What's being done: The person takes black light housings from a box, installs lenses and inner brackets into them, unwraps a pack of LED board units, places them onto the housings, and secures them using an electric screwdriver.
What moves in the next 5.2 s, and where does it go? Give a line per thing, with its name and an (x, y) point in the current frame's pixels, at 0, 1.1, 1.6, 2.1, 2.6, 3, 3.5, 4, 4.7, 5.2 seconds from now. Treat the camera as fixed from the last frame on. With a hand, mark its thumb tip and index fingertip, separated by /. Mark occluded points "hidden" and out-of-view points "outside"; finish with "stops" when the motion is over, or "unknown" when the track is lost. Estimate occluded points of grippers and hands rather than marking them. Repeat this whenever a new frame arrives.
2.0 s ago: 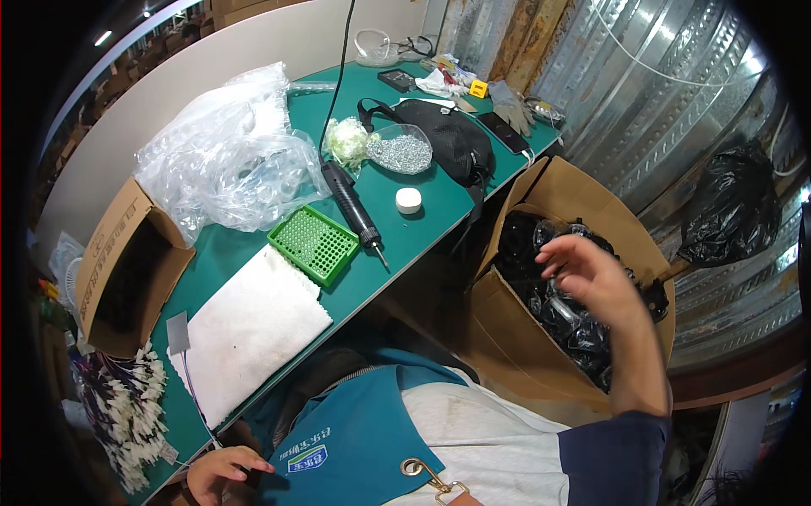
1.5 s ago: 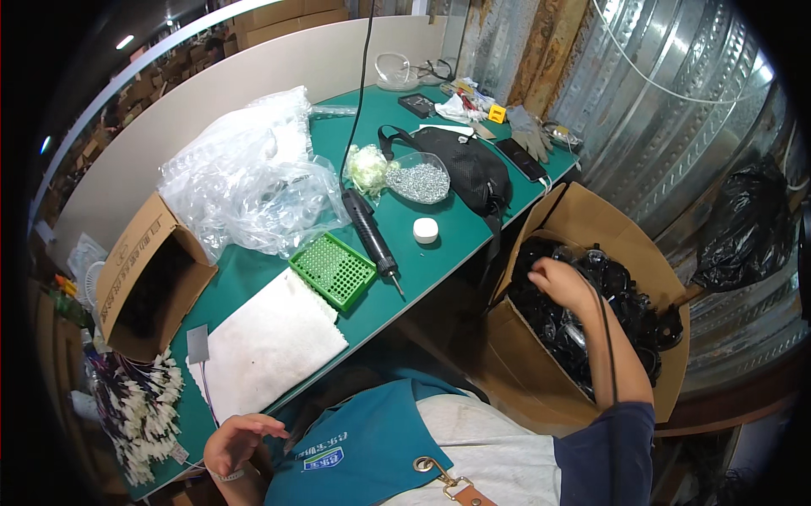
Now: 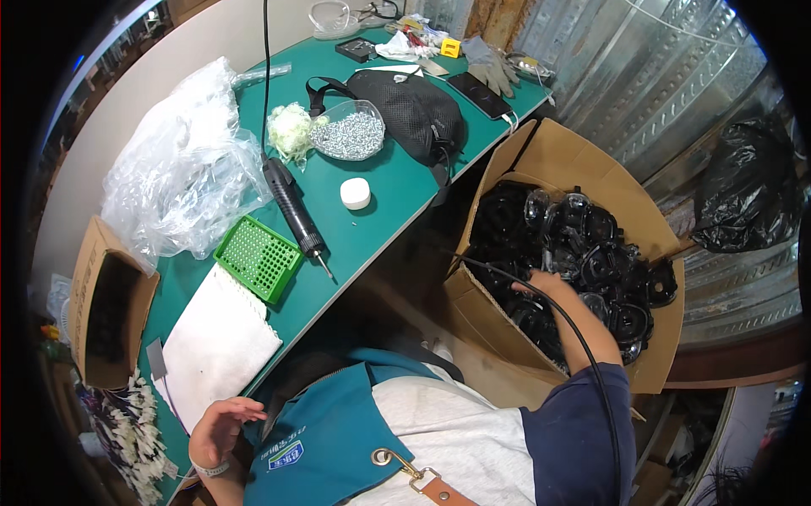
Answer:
black plastic light housing: hidden hidden hidden (157, 416) (138, 403) (186, 430) (169, 419) stops
black plastic light housing: hidden hidden hidden (105, 396) (141, 468) (174, 336) (196, 348) stops
left hand: (215, 456)/(241, 404) (191, 473)/(172, 408) unknown
right hand: (517, 293)/(533, 272) (554, 267)/(557, 265) (601, 221)/(588, 211) (148, 334)/(144, 330) (152, 389)/(153, 394) (201, 263)/(200, 263) (215, 209)/(213, 201) (222, 180)/(218, 177) (237, 201)/(227, 192) (210, 178)/(202, 173)

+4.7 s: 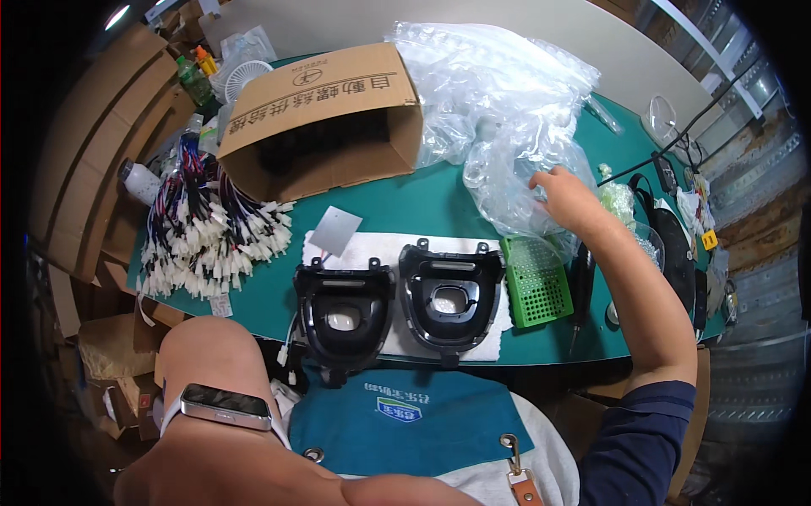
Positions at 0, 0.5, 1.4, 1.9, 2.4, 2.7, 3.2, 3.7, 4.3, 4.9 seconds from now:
clear plastic lens: hidden hidden (343, 318) (350, 319) (353, 314) (361, 315) (345, 320) stops
small black inner bracket: hidden hidden hidden hidden hidden hidden hidden hidden (421, 330) (464, 297)
small black inner bracket: hidden hidden hidden hidden hidden hidden hidden hidden (398, 367) (310, 349)
left hand: outside/(487, 458) outside (348, 338)/(342, 305) (351, 336)/(348, 305) (353, 358)/(364, 320) (351, 350)/(363, 311) (300, 164)/(293, 138) (327, 174)/(331, 165) (388, 357)/(397, 340) (300, 354)/(327, 330)
right hand: (537, 205)/(534, 186) (551, 174)/(549, 162) (464, 322)/(466, 302) (453, 314)/(462, 303) (464, 323)/(456, 297) (481, 336)/(460, 306) (489, 355)/(468, 340) (473, 351)/(458, 337) (433, 359)/(416, 330) (486, 311)/(481, 303)

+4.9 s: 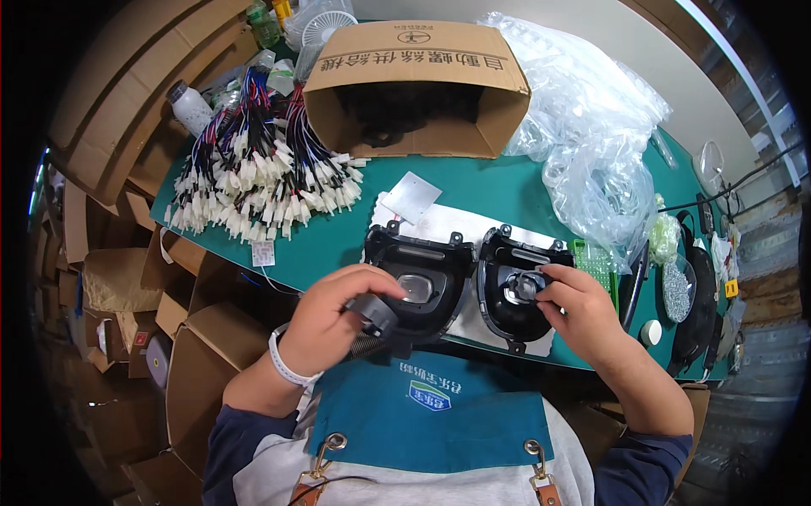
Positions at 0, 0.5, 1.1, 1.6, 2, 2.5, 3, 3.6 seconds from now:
small black inner bracket: (373, 314) (363, 302) (357, 300) (351, 299) (352, 297) (422, 304) (412, 285) (415, 286)
left hand: (358, 317)/(399, 295) (347, 311)/(383, 290) (344, 310)/(379, 288) (344, 304)/(373, 288) (350, 300)/(377, 286) (417, 315)/(423, 298) (390, 349)/(385, 317) (397, 345)/(382, 330)
right hand: (547, 303)/(547, 295) (540, 307)/(540, 297) (536, 310)/(538, 300) (537, 310)/(538, 298) (536, 311)/(538, 299) (464, 339)/(438, 317) (443, 304)/(440, 291) (450, 312)/(436, 292)

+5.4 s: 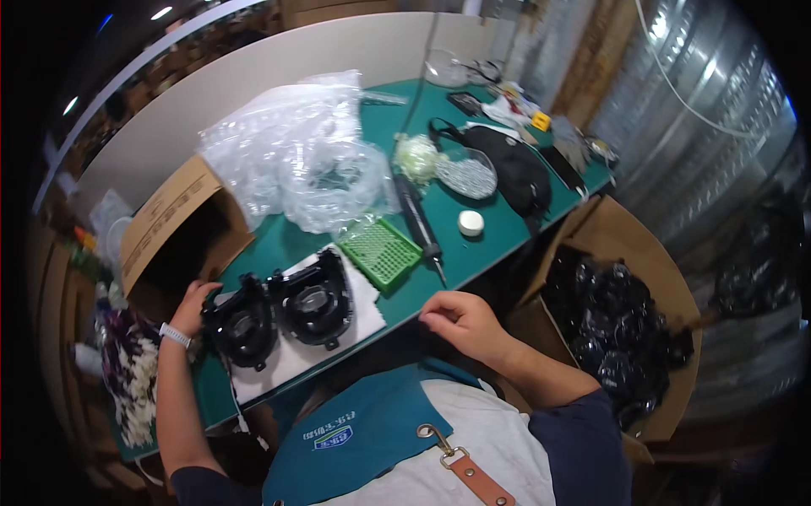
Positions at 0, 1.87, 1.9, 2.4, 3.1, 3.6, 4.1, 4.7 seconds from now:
black plastic light housing: (241, 326) (207, 363) (207, 363) (242, 323) (228, 310) stops
black plastic light housing: (312, 301) (312, 301) (312, 301) (312, 301) (312, 301) (319, 327) (328, 327) (326, 324)
clear plastic lens: (241, 326) (241, 326) (241, 326) (241, 326) (227, 310) stops
small black inner bracket: (239, 324) (239, 324) (239, 324) (241, 323) (225, 307) stops
square silver LED board with wires: hidden (303, 391) (306, 391) (341, 361) (299, 334) (307, 325) (313, 327) (314, 321)
black electric screwdriver: (418, 220) (418, 220) (418, 220) (418, 220) (418, 220) (418, 220) (427, 207) (425, 205)
left hand: (216, 312)/(218, 288) (273, 401)/(259, 388) (294, 400)/(279, 383) (268, 367)/(261, 359) (317, 396)/(284, 342) (331, 348)/(304, 298) (337, 348)/(314, 302) (339, 345)/(318, 298)
right hand: (423, 321)/(423, 321) (330, 385)/(309, 372) (327, 390)/(310, 382) (362, 360)/(357, 356) (341, 339)/(329, 339) (353, 290)/(360, 283) (421, 218)/(431, 178) (466, 193)/(431, 157)

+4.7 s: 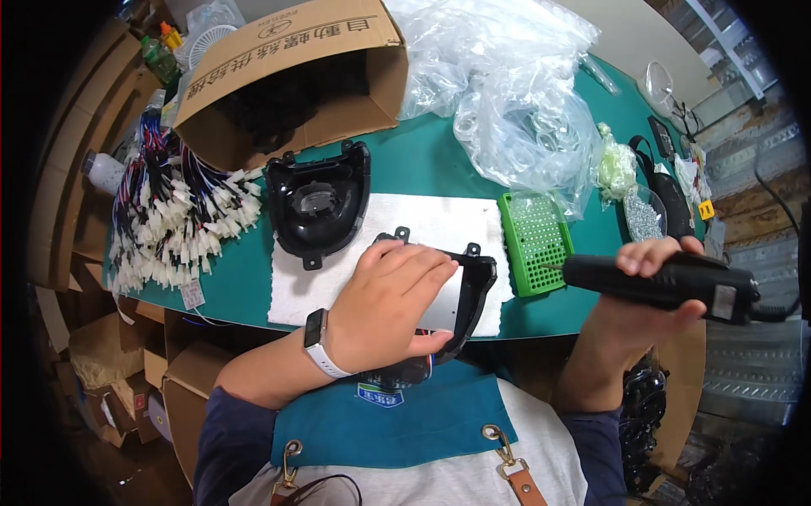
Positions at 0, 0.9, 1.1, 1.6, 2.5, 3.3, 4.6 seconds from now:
black electric screwdriver: (659, 283) (633, 254) (669, 290) (601, 346) (588, 348) (597, 367) (550, 329)
left hand: (442, 331)/(457, 269) (431, 334)/(445, 265) (435, 334)/(447, 265) (449, 332)/(458, 271) (441, 317)/(458, 281) (443, 331)/(456, 282) (444, 331)/(464, 286)
right hand: (706, 325)/(687, 233) (645, 252)/(647, 204) (706, 314)/(700, 232) (633, 441)/(638, 274) (652, 431)/(648, 297) (617, 464)/(641, 309) (525, 433)/(508, 279)

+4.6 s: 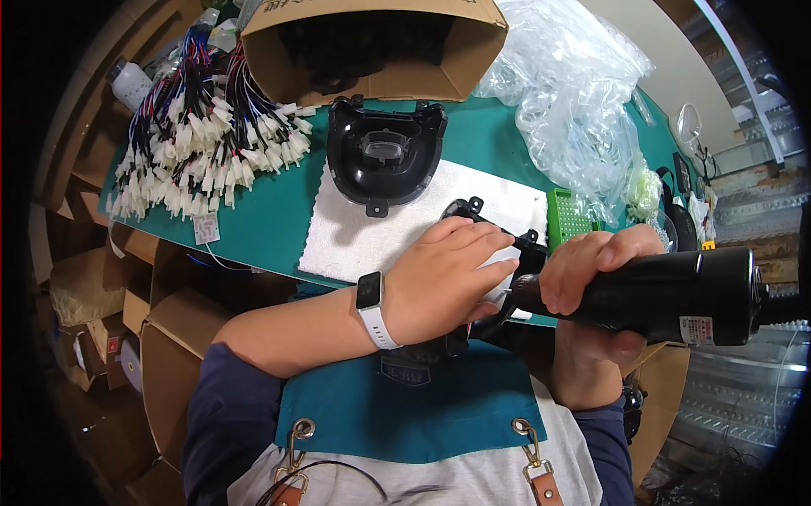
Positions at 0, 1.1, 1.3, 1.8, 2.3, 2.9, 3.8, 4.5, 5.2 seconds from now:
black electric screwdriver: (640, 295) (662, 262) (663, 251) (661, 269) (687, 292) (670, 335) (640, 317) (569, 315) (698, 361)
left hand: (486, 306)/(518, 264) (462, 308)/(477, 230) (469, 309)/(481, 233) (469, 305)/(480, 231) (470, 325)/(486, 236) (497, 325)/(509, 311) (485, 304)/(493, 232) (478, 303)/(487, 233) (491, 304)/(493, 228)
right hand: (624, 379)/(611, 251) (678, 277)/(667, 225) (678, 274)/(663, 216) (669, 295)/(664, 233) (712, 336)/(713, 264) (733, 375)/(732, 307) (696, 408)/(696, 273) (599, 431)/(610, 278) (740, 428)/(758, 329)

